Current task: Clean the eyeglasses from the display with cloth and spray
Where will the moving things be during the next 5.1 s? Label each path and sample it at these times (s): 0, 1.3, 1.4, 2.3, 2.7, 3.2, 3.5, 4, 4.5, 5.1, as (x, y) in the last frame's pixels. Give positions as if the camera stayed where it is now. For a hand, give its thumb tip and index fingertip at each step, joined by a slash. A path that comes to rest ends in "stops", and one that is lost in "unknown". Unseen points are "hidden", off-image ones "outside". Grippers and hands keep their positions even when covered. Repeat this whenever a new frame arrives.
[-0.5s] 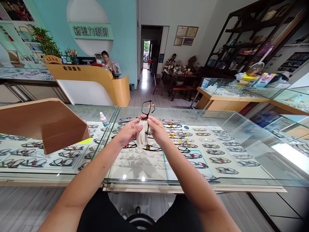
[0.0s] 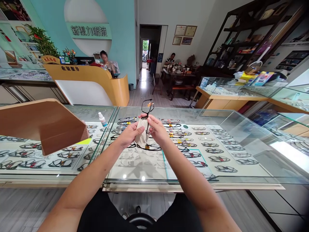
black eyeglasses with orange tag: (147, 115) (144, 115) (144, 115) (144, 116) (143, 116) (144, 116) (144, 115) (145, 116) (145, 115) (139, 117)
beige cleaning cloth: (141, 133) (143, 131) (143, 131) (144, 133) (144, 134) (143, 133) (143, 134) (144, 134) (141, 133) (137, 125)
left hand: (147, 128)/(149, 127) (144, 122)/(145, 122) (144, 123)/(146, 122) unknown
right hand: (146, 118)/(140, 116) (141, 124)/(137, 121) (141, 124)/(138, 122) (144, 120)/(140, 124) (144, 120)/(136, 123) (146, 118)/(139, 121) (144, 119)/(136, 122) (146, 118)/(139, 121) (145, 119)/(138, 122) (142, 122)/(139, 130)

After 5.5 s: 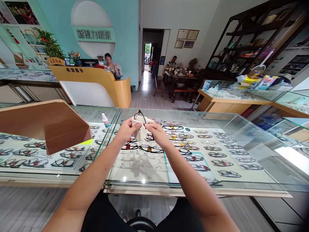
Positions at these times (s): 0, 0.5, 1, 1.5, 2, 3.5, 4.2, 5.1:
left hand: (144, 123)/(140, 122) (143, 122)/(140, 123) (138, 117)/(137, 124) (140, 121)/(136, 121) (146, 126)/(139, 119) (140, 120)/(137, 123) (137, 117)/(136, 125) (131, 114)/(134, 120)
right hand: (144, 124)/(143, 133) (142, 128)/(142, 136) (141, 130)/(140, 138) (141, 127)/(140, 135) (141, 128)/(141, 134) (145, 124)/(144, 134) (143, 126)/(141, 135) (150, 120)/(145, 129)

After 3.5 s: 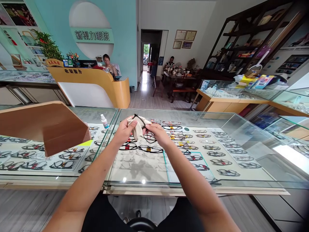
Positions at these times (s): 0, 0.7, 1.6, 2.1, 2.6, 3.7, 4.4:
black eyeglasses with orange tag: (140, 122) (139, 123) (146, 123) (149, 121) (145, 126) (140, 114) (148, 80)
beige cleaning cloth: (138, 128) (136, 128) (134, 124) (127, 125) (133, 129) (125, 123) (121, 96)
left hand: (138, 120)/(136, 123) (136, 118)/(135, 125) (130, 115)/(133, 120) (135, 119)/(132, 129) (146, 130)/(140, 114) (136, 117)/(122, 110) (142, 89)/(118, 68)
right hand: (144, 125)/(143, 135) (142, 126)/(140, 136) (149, 120)/(144, 129) (152, 116)/(147, 128) (150, 123)/(149, 136) (149, 121)/(156, 111) (164, 91)/(178, 69)

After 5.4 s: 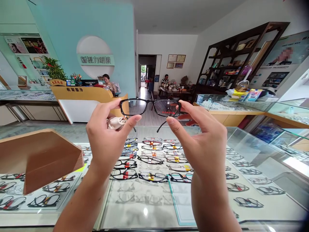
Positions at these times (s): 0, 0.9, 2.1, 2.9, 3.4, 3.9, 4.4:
left hand: (140, 116)/(124, 101) (140, 115)/(128, 105) (145, 119)/(124, 100) (143, 116)/(121, 100) (142, 115)/(120, 98) (144, 115)/(124, 101) (146, 118)/(124, 106)
right hand: (168, 118)/(177, 101) (169, 118)/(178, 101) (166, 119)/(170, 103) (163, 118)/(168, 106) (164, 119)/(169, 105) (169, 117)/(179, 97) (170, 116)/(176, 100)

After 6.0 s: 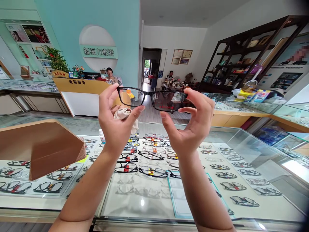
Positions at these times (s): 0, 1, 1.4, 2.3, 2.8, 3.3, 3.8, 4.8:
black eyeglasses with orange tag: (152, 99) (154, 104) (159, 108) (161, 107) (162, 112) (162, 116) (160, 106) (161, 149)
beige cleaning cloth: (126, 117) (129, 117) (132, 120) (133, 117) (138, 120) (137, 122) (142, 129) (155, 145)
left hand: (147, 111)/(118, 85) (149, 113)/(121, 88) (157, 117)/(125, 94) (155, 119)/(132, 92) (162, 126)/(145, 97) (162, 129)/(146, 98) (153, 113)/(153, 118) (151, 149)/(150, 152)
right hand: (165, 114)/(183, 91) (188, 105)/(184, 100) (194, 104)/(190, 101) (193, 106)/(192, 99) (168, 112)/(165, 115) (164, 116)/(162, 119) (163, 111)/(161, 112) (171, 107)/(175, 112)

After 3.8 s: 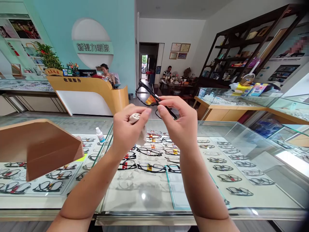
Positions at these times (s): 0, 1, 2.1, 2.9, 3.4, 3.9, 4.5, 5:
black eyeglasses with orange tag: (155, 101) (159, 145) (151, 159) stops
beige cleaning cloth: (138, 126) (152, 142) (154, 146) (154, 146) hidden hidden (133, 126) (133, 123)
black eyeglasses with red-and-white tag: (149, 151) (149, 151) (149, 151) (149, 151) (153, 150) (150, 137) (143, 103) (146, 104)
left hand: (148, 109)/(149, 114) (148, 146)/(147, 148) (150, 152)/(153, 149) (152, 152)/(152, 148) (154, 149)/(154, 146) unknown
right hand: (158, 106)/(156, 108) (166, 102)/(171, 108) (160, 107)/(165, 112) (157, 108)/(160, 110) (155, 109)/(159, 111) (159, 109)/(162, 112) (151, 112)/(154, 119) (159, 107)/(159, 113)

